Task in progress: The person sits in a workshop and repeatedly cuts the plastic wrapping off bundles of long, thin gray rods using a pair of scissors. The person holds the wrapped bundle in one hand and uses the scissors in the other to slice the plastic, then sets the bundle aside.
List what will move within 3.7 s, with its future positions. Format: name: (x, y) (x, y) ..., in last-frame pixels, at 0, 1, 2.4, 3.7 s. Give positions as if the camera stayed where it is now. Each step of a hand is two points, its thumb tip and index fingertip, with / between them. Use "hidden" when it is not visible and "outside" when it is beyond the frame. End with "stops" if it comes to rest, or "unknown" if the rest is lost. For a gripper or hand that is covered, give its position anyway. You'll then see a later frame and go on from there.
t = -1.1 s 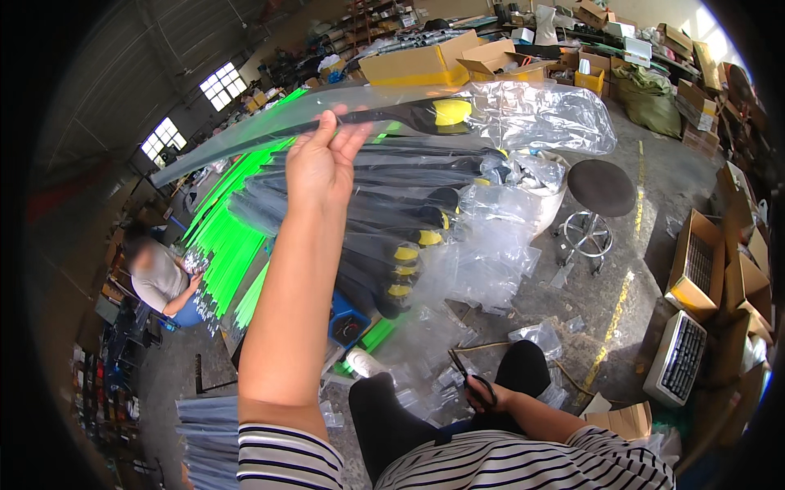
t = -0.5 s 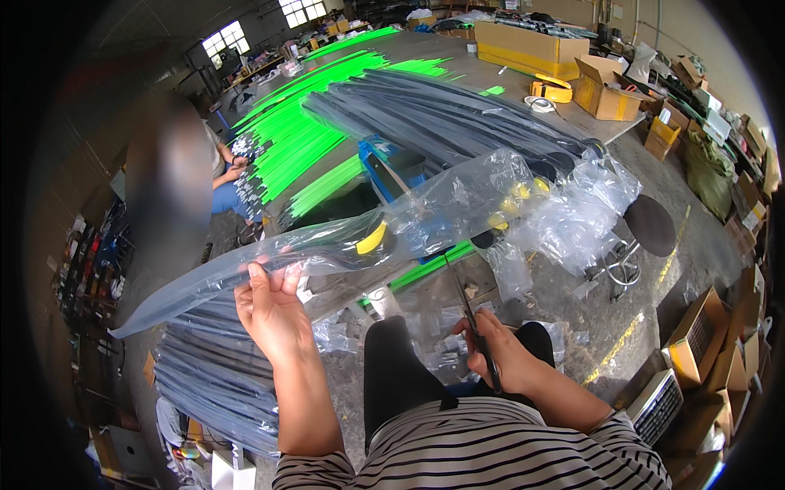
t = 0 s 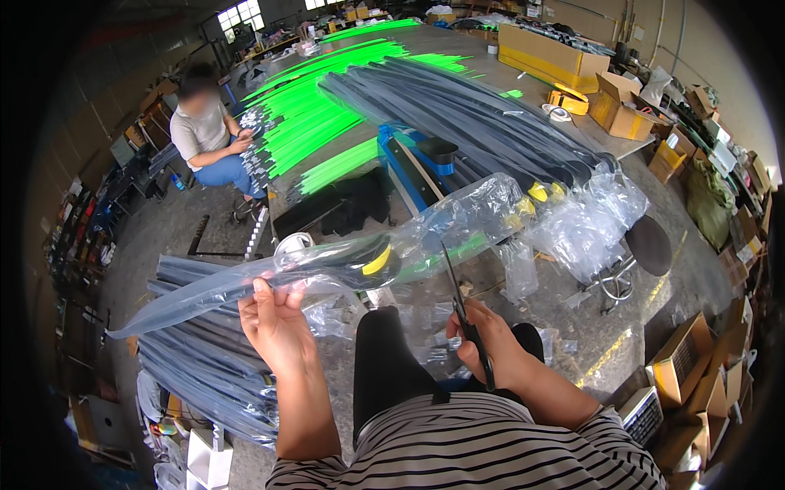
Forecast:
plastic-wrapped gray rod with black and yellow head: (316, 265) (326, 271) (226, 355) hidden
black scissors: (464, 316) (468, 314) (472, 339) (497, 331)
left hand: (255, 283)/(258, 279) (264, 288)/(264, 281) (233, 346)/(235, 348) (527, 137)/(510, 138)
right hand: (453, 352)/(458, 333) (452, 353)/(475, 332) (488, 339)/(480, 356) (489, 330)/(486, 347)

